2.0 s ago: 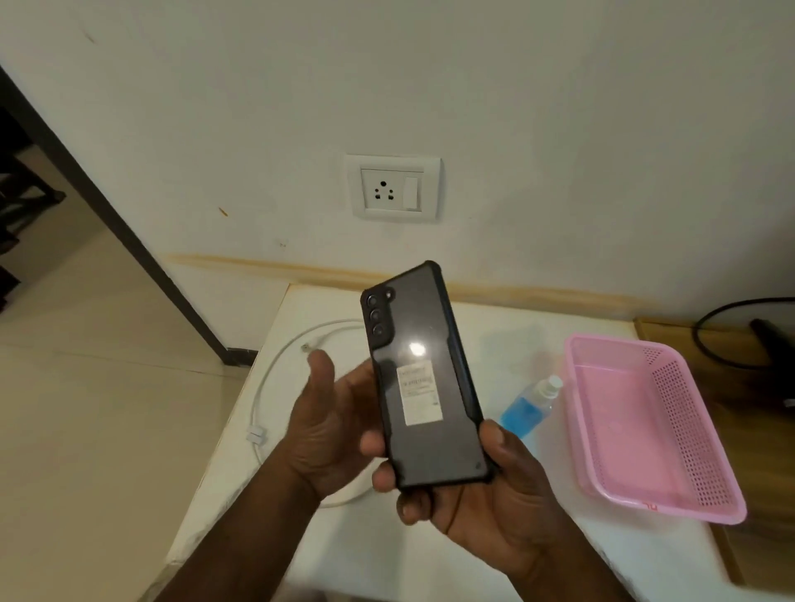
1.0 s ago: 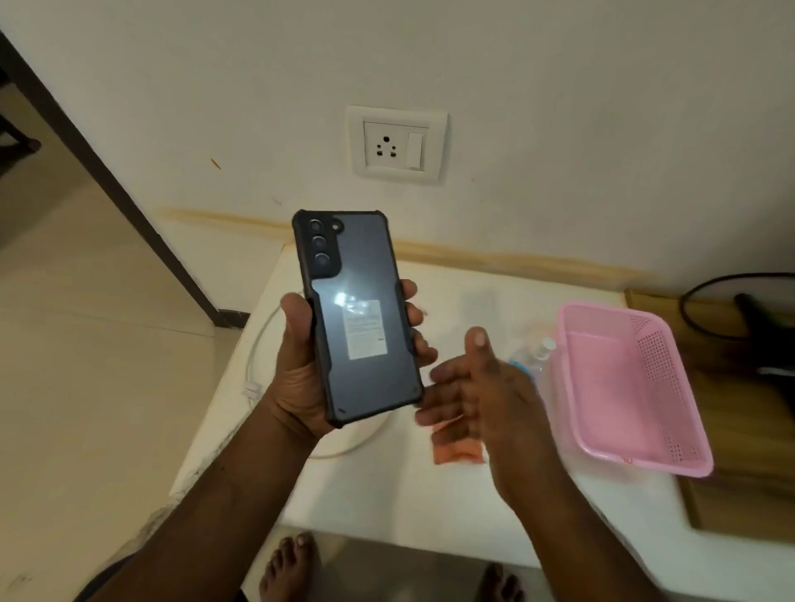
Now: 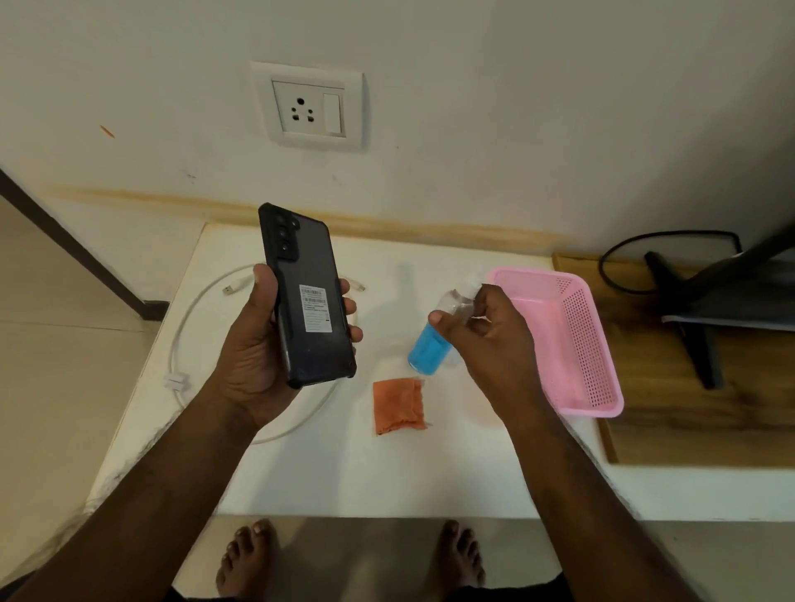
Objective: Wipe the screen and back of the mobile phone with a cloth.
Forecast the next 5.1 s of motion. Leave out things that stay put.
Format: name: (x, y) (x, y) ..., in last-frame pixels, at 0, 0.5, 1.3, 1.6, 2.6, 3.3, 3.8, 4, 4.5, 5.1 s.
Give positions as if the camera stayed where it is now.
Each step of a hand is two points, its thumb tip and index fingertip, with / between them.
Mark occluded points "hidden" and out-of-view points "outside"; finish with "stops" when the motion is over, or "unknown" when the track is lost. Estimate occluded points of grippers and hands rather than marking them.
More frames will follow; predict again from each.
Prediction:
black smartphone: (308, 295) (313, 297) (333, 315) (337, 317) (300, 292) (306, 297) (298, 291) (298, 291) (298, 295) (327, 327)
spray bottle with blue liquid: (441, 333) (436, 344) (445, 316) (444, 315) (471, 311) (468, 331) (465, 321) stops
orange cloth: (399, 405) (399, 405) (399, 405) (399, 405) (399, 405) (399, 405) (399, 405) (399, 405) (387, 404) (434, 284)
left hand: (278, 269)/(341, 264) (289, 276)/(346, 276) (313, 284)/(365, 301) (319, 289)/(368, 303) (270, 263)/(324, 264) (265, 267)/(338, 271) (255, 261)/(331, 265) (255, 263)/(329, 268) (258, 264)/(337, 272) (312, 284)/(373, 303)
right hand: (433, 313)/(455, 303) (418, 307)/(439, 250) (411, 314)/(444, 241) (419, 317)/(442, 251) (450, 291)/(494, 233) (446, 333)/(471, 304) (503, 289)/(547, 278) (360, 371)/(364, 361) (383, 404)/(386, 374) (433, 280)/(442, 283)

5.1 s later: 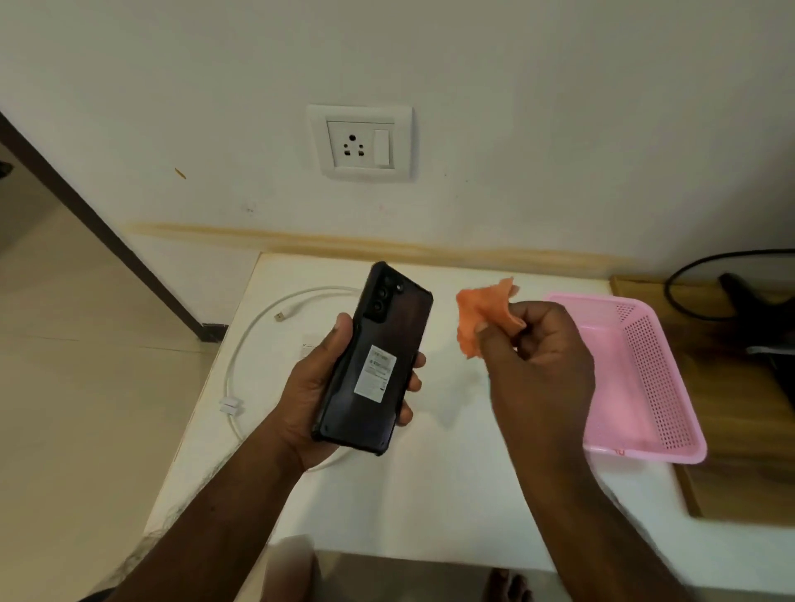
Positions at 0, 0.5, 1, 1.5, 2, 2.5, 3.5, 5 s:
black smartphone: (375, 359) (397, 378) (387, 361) (408, 387) (404, 384) (386, 356) (357, 329) (364, 337)
orange cloth: (486, 315) (434, 317) (472, 318) (452, 316) (436, 317) (390, 350) (352, 384) (389, 351)
left hand: (361, 317)/(420, 333) (388, 338)/(448, 369) (372, 320)/(435, 358) (404, 343)/(446, 380) (401, 340)/(443, 378) (372, 319)/(423, 334) (334, 304)/(389, 315) (333, 307)/(400, 313)
right hand: (484, 311)/(493, 314) (450, 341)/(430, 310) (473, 322)/(467, 302) (461, 333)/(456, 294) (443, 341)/(438, 298) (406, 370)/(386, 339) (363, 400)/(347, 371) (401, 371)/(387, 339)

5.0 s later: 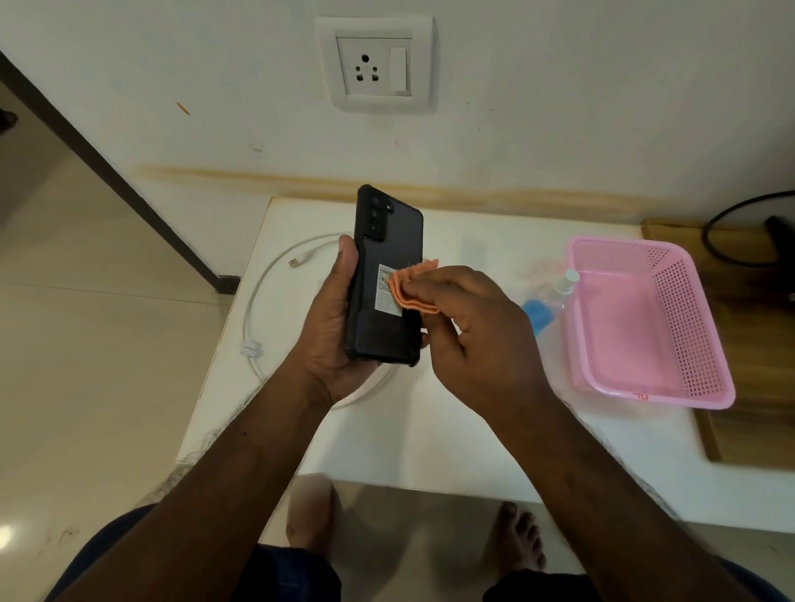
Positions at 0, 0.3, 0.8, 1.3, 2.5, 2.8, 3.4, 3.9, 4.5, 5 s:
black smartphone: (384, 276) (370, 265) (356, 257) (369, 263) (370, 266) (368, 264) (358, 260) (405, 287) (438, 330) (427, 330)
orange cloth: (411, 285) (401, 312) (402, 342) (401, 325) (405, 315) (405, 312) (374, 329) (424, 308) (483, 267) (547, 249)
left hand: (351, 244)/(422, 251) (331, 238)/(398, 245) (326, 238)/(384, 238) (343, 238)/(401, 247) (338, 243)/(403, 246) (334, 240)/(399, 243) (325, 238)/(388, 238) (392, 254)/(435, 270) (442, 306)/(462, 334) (464, 318)/(413, 334)
right hand: (422, 310)/(407, 278) (411, 332)/(397, 303) (400, 329)/(387, 310) (402, 321)/(392, 294) (417, 325)/(400, 294) (416, 325)/(401, 292) (392, 343)/(374, 315) (427, 307)/(417, 293) (484, 279)/(479, 243) (561, 243)/(557, 220)

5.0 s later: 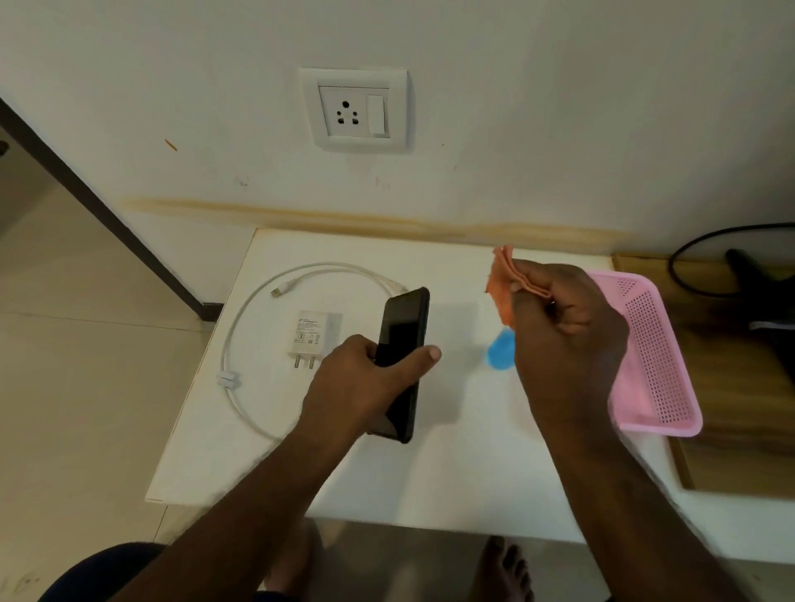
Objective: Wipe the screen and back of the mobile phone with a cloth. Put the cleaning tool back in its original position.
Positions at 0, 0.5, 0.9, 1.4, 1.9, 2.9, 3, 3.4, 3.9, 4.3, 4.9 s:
black smartphone: (401, 360) (447, 370) stops
orange cloth: (509, 283) (618, 267) (637, 266) (625, 272) (587, 284) (515, 238) (564, 215) (537, 448) (504, 417) (498, 405) (521, 454)
left hand: (436, 348)/(389, 364) (484, 370)/(409, 350) (485, 366)/(415, 345) (485, 370)/(401, 335) (454, 379)/(416, 315) (419, 349)/(373, 296) (420, 352)/(375, 298) (425, 357)/(380, 301) (424, 358)/(382, 306) (427, 359)/(385, 310) (428, 361)/(388, 317)
right hand: (522, 277)/(517, 257) (651, 257)/(634, 249) (667, 262)/(656, 249) (653, 265)/(639, 255) (603, 269)/(607, 255) (525, 227)/(513, 221) (573, 207)/(557, 198) (531, 435)/(515, 430) (502, 418)/(489, 385) (498, 416)/(492, 382) (513, 443)/(488, 430)

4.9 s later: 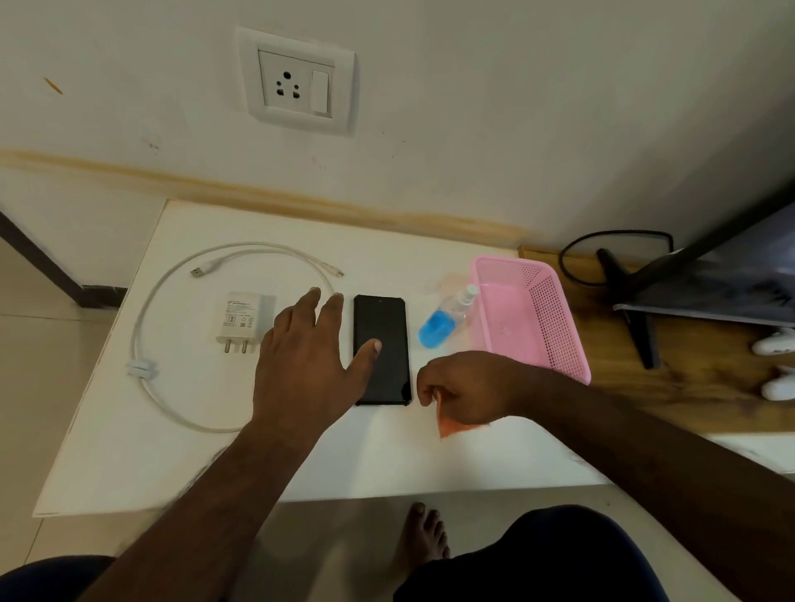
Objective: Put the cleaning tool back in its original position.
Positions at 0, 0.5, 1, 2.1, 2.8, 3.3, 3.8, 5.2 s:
spray bottle with blue liquid: (447, 317) (447, 317) (447, 317) (447, 317) (447, 317) (440, 315) (441, 301) (432, 290)
orange cloth: (452, 420) (438, 395) (448, 397) stops
clear bottle cap: hidden hidden hidden (516, 240) (479, 280) (463, 284) (473, 272) (462, 252)
left hand: (376, 339)/(332, 298) (375, 338)/(331, 298) (374, 341)/(332, 302) (381, 344)/(341, 305) (377, 342)/(338, 301) (373, 339)/(338, 294) stops
right hand: (446, 410)/(424, 402) (439, 406)/(433, 389) (545, 192)/(539, 204) (503, 252)/(520, 228) (471, 291)/(479, 271) (456, 297)/(468, 279) (428, 303)/(448, 270) (433, 277)/(454, 256)

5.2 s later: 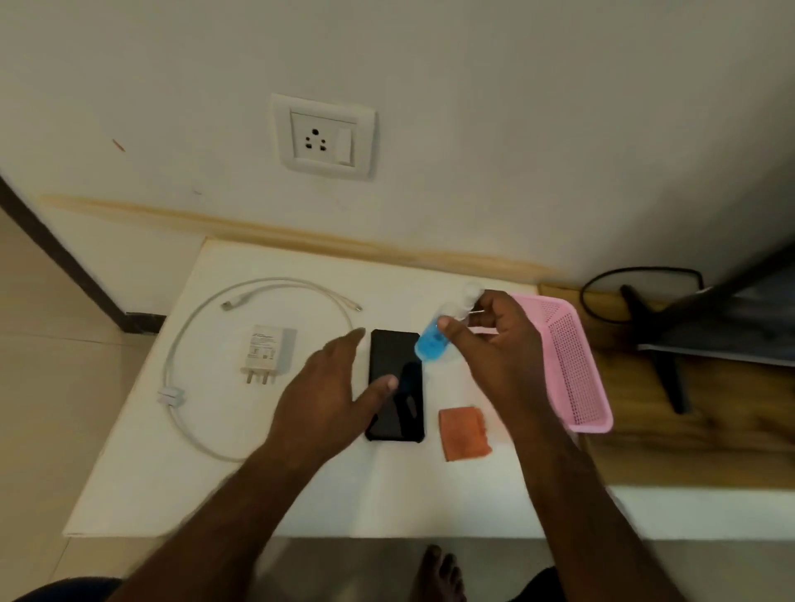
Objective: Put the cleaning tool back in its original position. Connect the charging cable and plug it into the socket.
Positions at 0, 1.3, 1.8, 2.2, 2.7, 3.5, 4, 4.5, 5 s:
clear bottle cap: (472, 293) hidden (498, 313) stops
white charging cable: (170, 393) (170, 393) (170, 393) (171, 393) (167, 393) (170, 394) (171, 394) (124, 394) (145, 387)
white charger adapter: (262, 350) (262, 350) hidden hidden hidden (266, 348) (222, 314) (272, 306) (282, 325)
left hand: (390, 375)/(356, 325) (349, 353)/(312, 307) (310, 341)/(268, 316) (306, 340)/(265, 316) (307, 340)/(267, 315) (276, 361)/(250, 339) (220, 315)/(225, 309) (273, 306)/(285, 295) (291, 315)/(305, 301)
right hand: (444, 316)/(465, 297) (460, 308)/(483, 298) (351, 296)/(351, 291) (350, 296)/(353, 296) (343, 277)/(347, 278) (288, 298)/(271, 280) (272, 283)/(266, 280) (351, 298)/(349, 300) (368, 302)/(361, 308)

